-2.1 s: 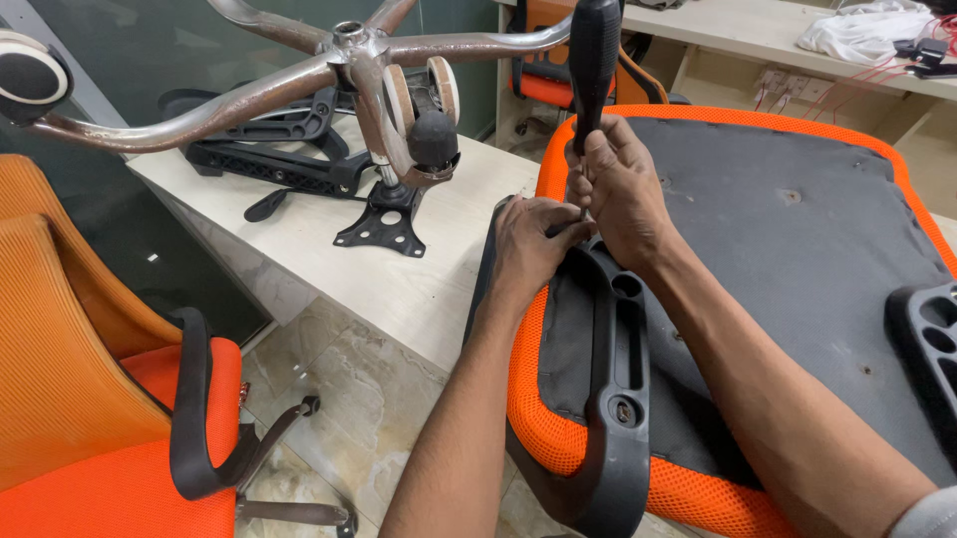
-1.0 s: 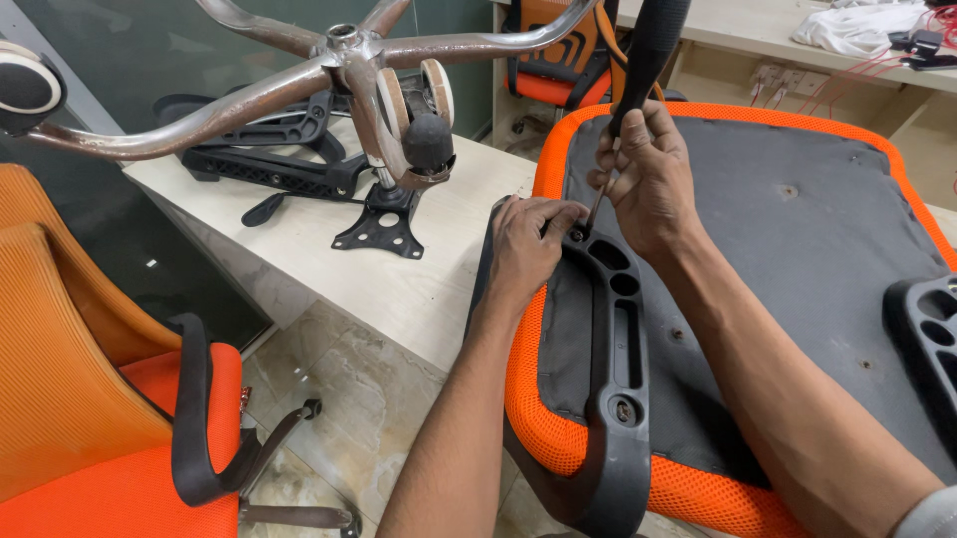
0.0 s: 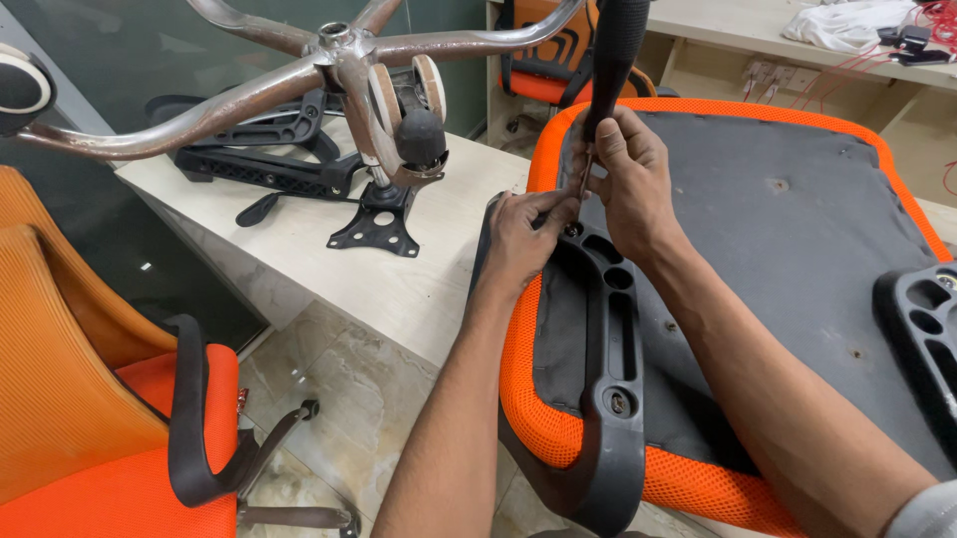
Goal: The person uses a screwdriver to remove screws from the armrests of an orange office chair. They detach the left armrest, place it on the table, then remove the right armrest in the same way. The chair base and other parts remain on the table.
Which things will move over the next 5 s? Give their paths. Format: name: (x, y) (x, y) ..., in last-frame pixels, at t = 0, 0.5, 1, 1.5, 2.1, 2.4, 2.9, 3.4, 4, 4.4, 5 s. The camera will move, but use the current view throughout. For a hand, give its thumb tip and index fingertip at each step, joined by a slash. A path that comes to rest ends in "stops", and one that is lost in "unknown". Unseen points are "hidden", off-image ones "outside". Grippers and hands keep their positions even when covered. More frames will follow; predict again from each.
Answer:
right hand: (604, 118)/(582, 132) (587, 127)/(594, 117) (591, 119)/(588, 118) (630, 108)/(600, 104) (596, 133)/(596, 110) (610, 125)/(593, 118) (582, 135)/(592, 117) (604, 112)/(578, 114) (593, 126)/(590, 114) (585, 130)/(583, 115) (598, 117)/(579, 118)

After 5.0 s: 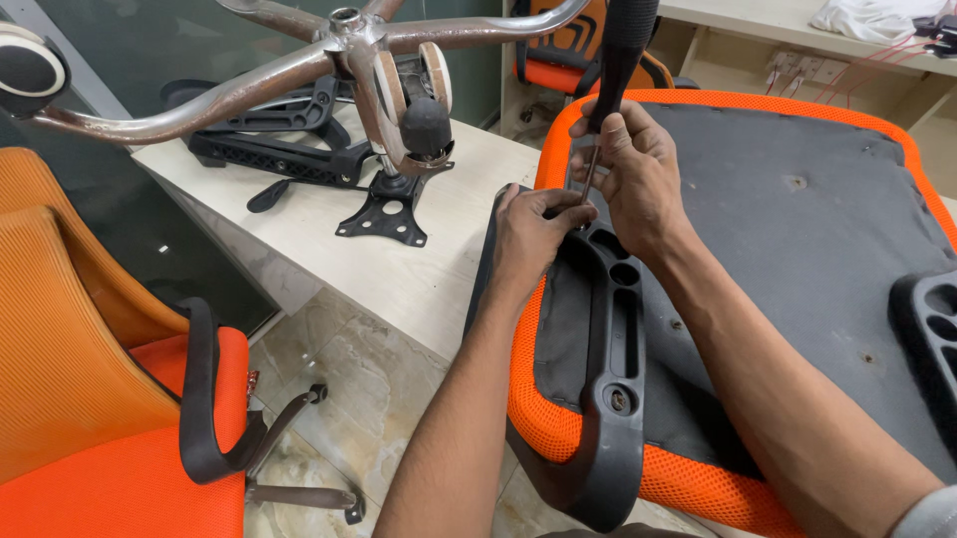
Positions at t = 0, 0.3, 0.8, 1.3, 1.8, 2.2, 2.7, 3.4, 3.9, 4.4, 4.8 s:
black-handled screwdriver: (612, 88) (603, 89) (603, 90) (607, 91) (603, 90) (608, 89) (601, 93) (606, 93) (618, 85) (610, 89) (593, 93)
right hand: (608, 113)/(590, 114) (611, 111)/(585, 114) (613, 117)/(594, 114) (599, 122)/(598, 106) (614, 105)/(589, 113) (613, 109)/(587, 111) (609, 116)/(588, 118) (617, 107)/(587, 116) (619, 108)/(595, 105) (600, 119)/(604, 103) (583, 130)/(594, 112)

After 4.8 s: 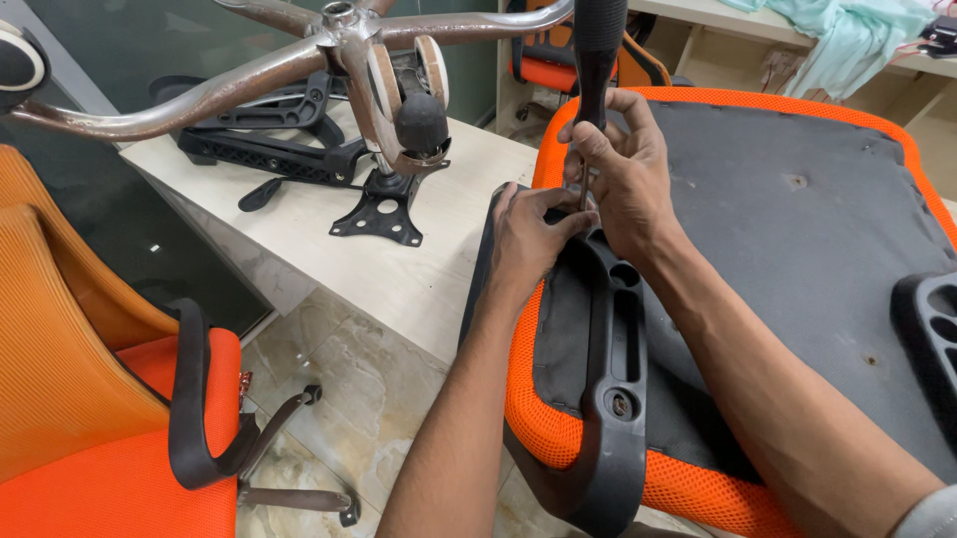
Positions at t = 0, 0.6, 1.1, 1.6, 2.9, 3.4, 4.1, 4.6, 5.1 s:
black-handled screwdriver: (592, 90) (606, 83) (598, 84) (589, 90) (604, 84) (607, 85) (590, 92) (585, 103) (569, 103)
right hand: (582, 128)/(593, 109) (621, 102)/(590, 103) (595, 112)/(594, 97) (599, 113)/(577, 111) (590, 117)/(605, 92) (595, 113)/(597, 87) (601, 116)/(572, 111) (599, 115)/(569, 133) (564, 145)/(566, 123)

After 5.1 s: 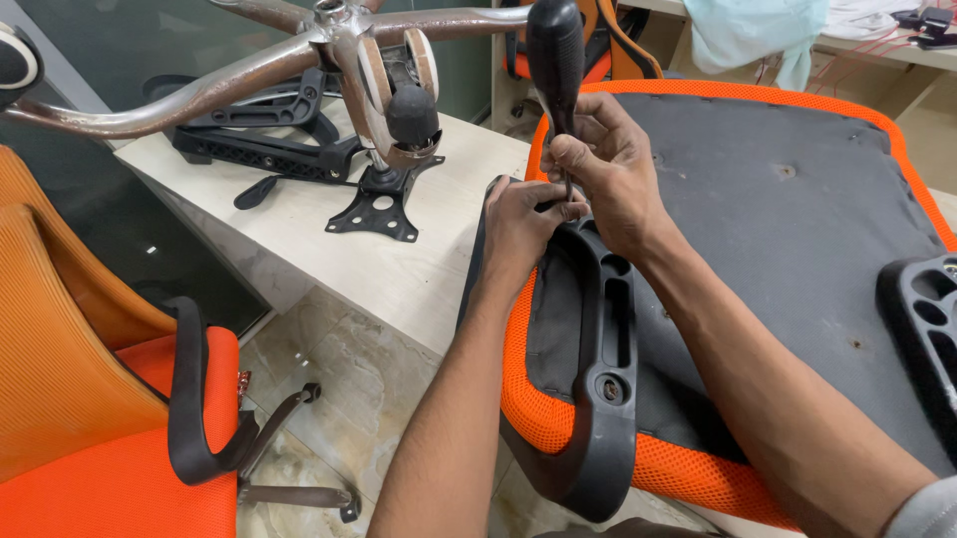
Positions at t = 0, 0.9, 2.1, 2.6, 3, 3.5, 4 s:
black-handled screwdriver: (561, 99) (611, 76) (547, 76) (559, 75) (568, 81) stops
left hand: (587, 208)/(577, 208) (588, 195)/(580, 195) (547, 150)/(555, 169) (547, 153)/(558, 169) (549, 152)/(563, 174) (548, 151)/(558, 168) (551, 153)/(563, 175)
right hand: (557, 141)/(559, 119) (618, 89)/(590, 99) (578, 216)/(562, 207) (569, 217)/(572, 206) (572, 220)/(578, 199) (574, 221)/(581, 197) (575, 221)/(582, 211)

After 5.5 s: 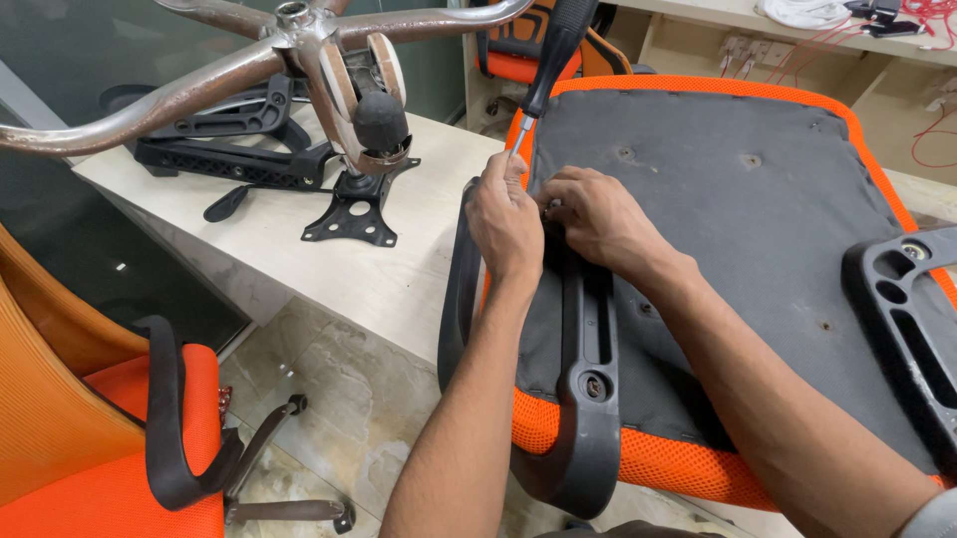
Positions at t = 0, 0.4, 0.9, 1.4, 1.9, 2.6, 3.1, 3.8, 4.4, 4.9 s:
black-handled screwdriver: (543, 85) (545, 86) (549, 87) (551, 88) (557, 87) (558, 89) (559, 90) stops
right hand: (550, 215)/(532, 203) (550, 214)/(532, 199) (556, 217)/(541, 205) (562, 216)/(537, 199) (551, 216)/(538, 198) (556, 210)/(549, 198) (558, 202)/(545, 196) (554, 216)/(556, 202) (553, 207)/(548, 200) (549, 212)/(550, 186)

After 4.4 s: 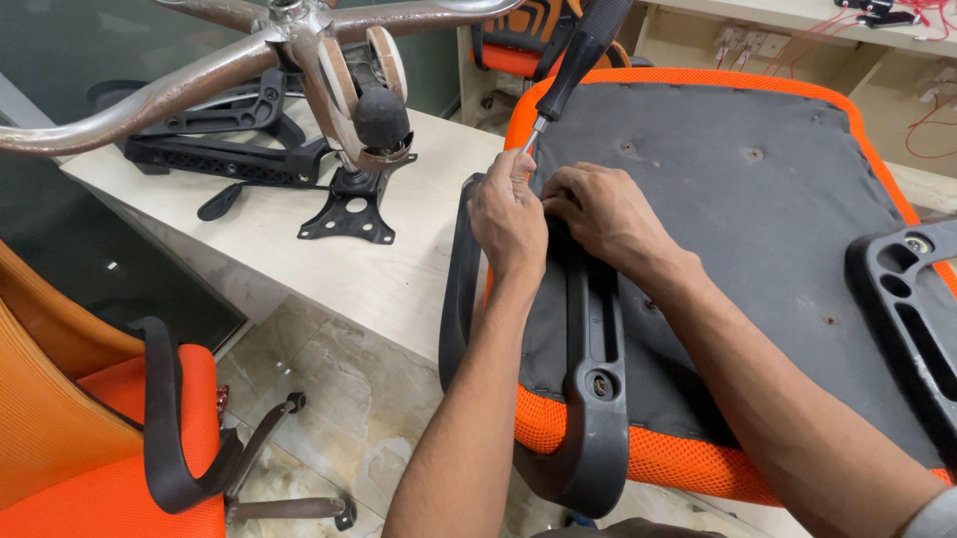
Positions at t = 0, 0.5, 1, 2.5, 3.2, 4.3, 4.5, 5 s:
right hand: (554, 203)/(549, 196) (550, 208)/(551, 181) (555, 203)/(540, 189) (556, 207)/(541, 196) (552, 206)/(538, 194) (559, 208)/(533, 192) (550, 209)/(559, 196) (574, 171)/(569, 164)

